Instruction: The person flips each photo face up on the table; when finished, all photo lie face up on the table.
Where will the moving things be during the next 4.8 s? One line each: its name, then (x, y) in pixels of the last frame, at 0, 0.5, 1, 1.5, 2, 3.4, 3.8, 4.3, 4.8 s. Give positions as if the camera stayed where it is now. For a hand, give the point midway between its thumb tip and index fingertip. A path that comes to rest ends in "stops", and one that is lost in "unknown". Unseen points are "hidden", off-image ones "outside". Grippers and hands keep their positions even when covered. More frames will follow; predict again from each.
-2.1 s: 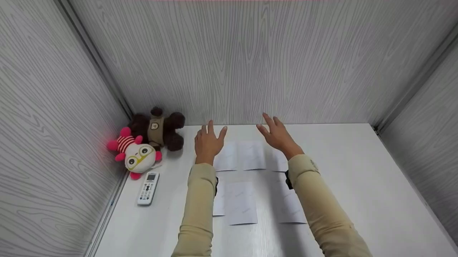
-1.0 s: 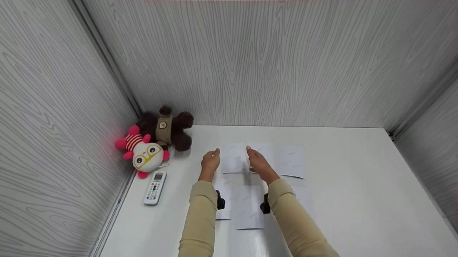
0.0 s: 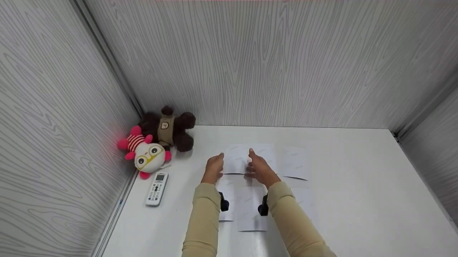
family photo: (236, 158) (235, 158) (233, 157) (233, 150) (234, 148) (238, 156) stops
left hand: (218, 153) (219, 153) (218, 156) (218, 152) (219, 147) (221, 144) (223, 146) stops

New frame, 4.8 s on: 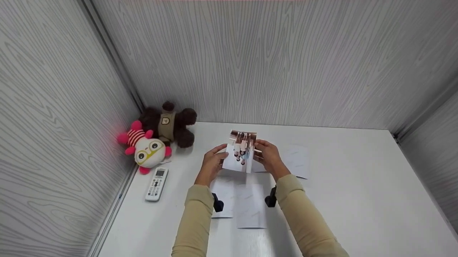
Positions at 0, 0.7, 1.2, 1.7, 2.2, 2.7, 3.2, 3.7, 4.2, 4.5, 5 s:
family photo: (240, 151) (238, 158) (238, 158) (238, 151) (238, 142) (236, 143) (233, 147) (233, 150) (234, 148) (233, 149) (230, 154)
left hand: (225, 145) (226, 146) (226, 144) (222, 141) (223, 143) (224, 146) (219, 144) (217, 142) (220, 149) (218, 152) (216, 155)
right hand: (252, 139) (252, 139) (250, 142) (253, 139) (253, 141) (250, 144) (249, 145) (242, 152) (243, 150) (242, 152) (240, 156)

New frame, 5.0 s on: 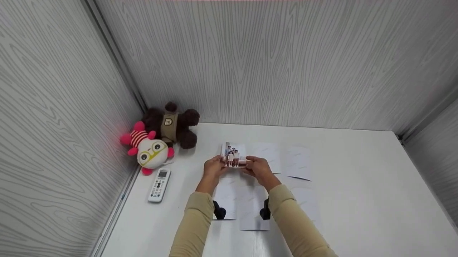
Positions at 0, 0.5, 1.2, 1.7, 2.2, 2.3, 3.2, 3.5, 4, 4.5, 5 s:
left hand: (219, 156) (217, 154) (219, 152) (218, 152) (216, 148) (222, 146) (246, 152) (249, 153) (252, 154) (252, 154) (250, 151)
right hand: (243, 157) (242, 157) (240, 153) (241, 153) (258, 148) (265, 147) (276, 150) stops

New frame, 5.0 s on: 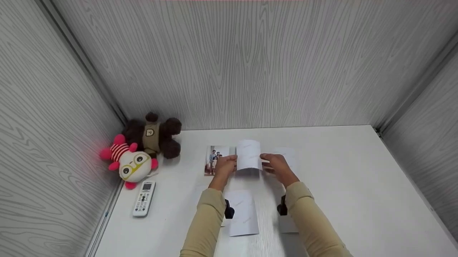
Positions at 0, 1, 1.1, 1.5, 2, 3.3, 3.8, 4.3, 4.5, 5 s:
family photo: (248, 155) (250, 150) (250, 150) (250, 154) (250, 155) (253, 157) (258, 160) (256, 154) stops
left hand: (235, 155) (237, 149) (236, 148) (234, 146) (235, 147) (243, 156) (248, 158) (245, 155) (245, 155) (241, 153)
right hand: (259, 152) (262, 146) (261, 146) (259, 145) (259, 145) (261, 144) (264, 143) (269, 141) stops

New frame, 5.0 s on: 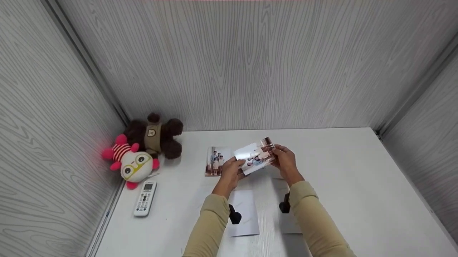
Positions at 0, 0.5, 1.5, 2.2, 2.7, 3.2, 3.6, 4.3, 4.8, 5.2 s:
family photo: (255, 156) (255, 156) (254, 149) (252, 155) (252, 155) (252, 157) (252, 161) (249, 165) stops
left hand: (241, 154) (239, 151) (241, 149) (235, 147) (236, 147) (236, 153) (236, 156) (236, 162) (238, 161) (234, 160)
right hand: (270, 144) (269, 144) (267, 147) (261, 150) (260, 152) (261, 153) (261, 157) (257, 161) (259, 159) (265, 156)

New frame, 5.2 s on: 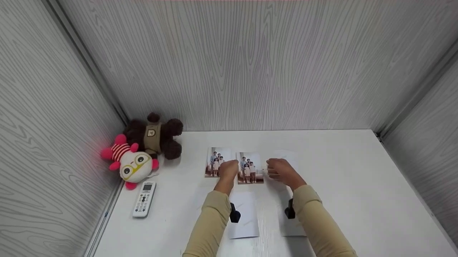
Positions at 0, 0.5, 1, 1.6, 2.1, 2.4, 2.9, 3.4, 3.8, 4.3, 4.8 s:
left hand: (234, 162) (251, 157) (262, 161) (266, 164) (266, 164) (265, 166) (267, 165) (267, 168) (265, 159) (266, 149) (263, 145)
right hand: (265, 158) (282, 153) (298, 158) (295, 163) (296, 161) (296, 161) (295, 163) (292, 159) (292, 154) (290, 150) (288, 146)

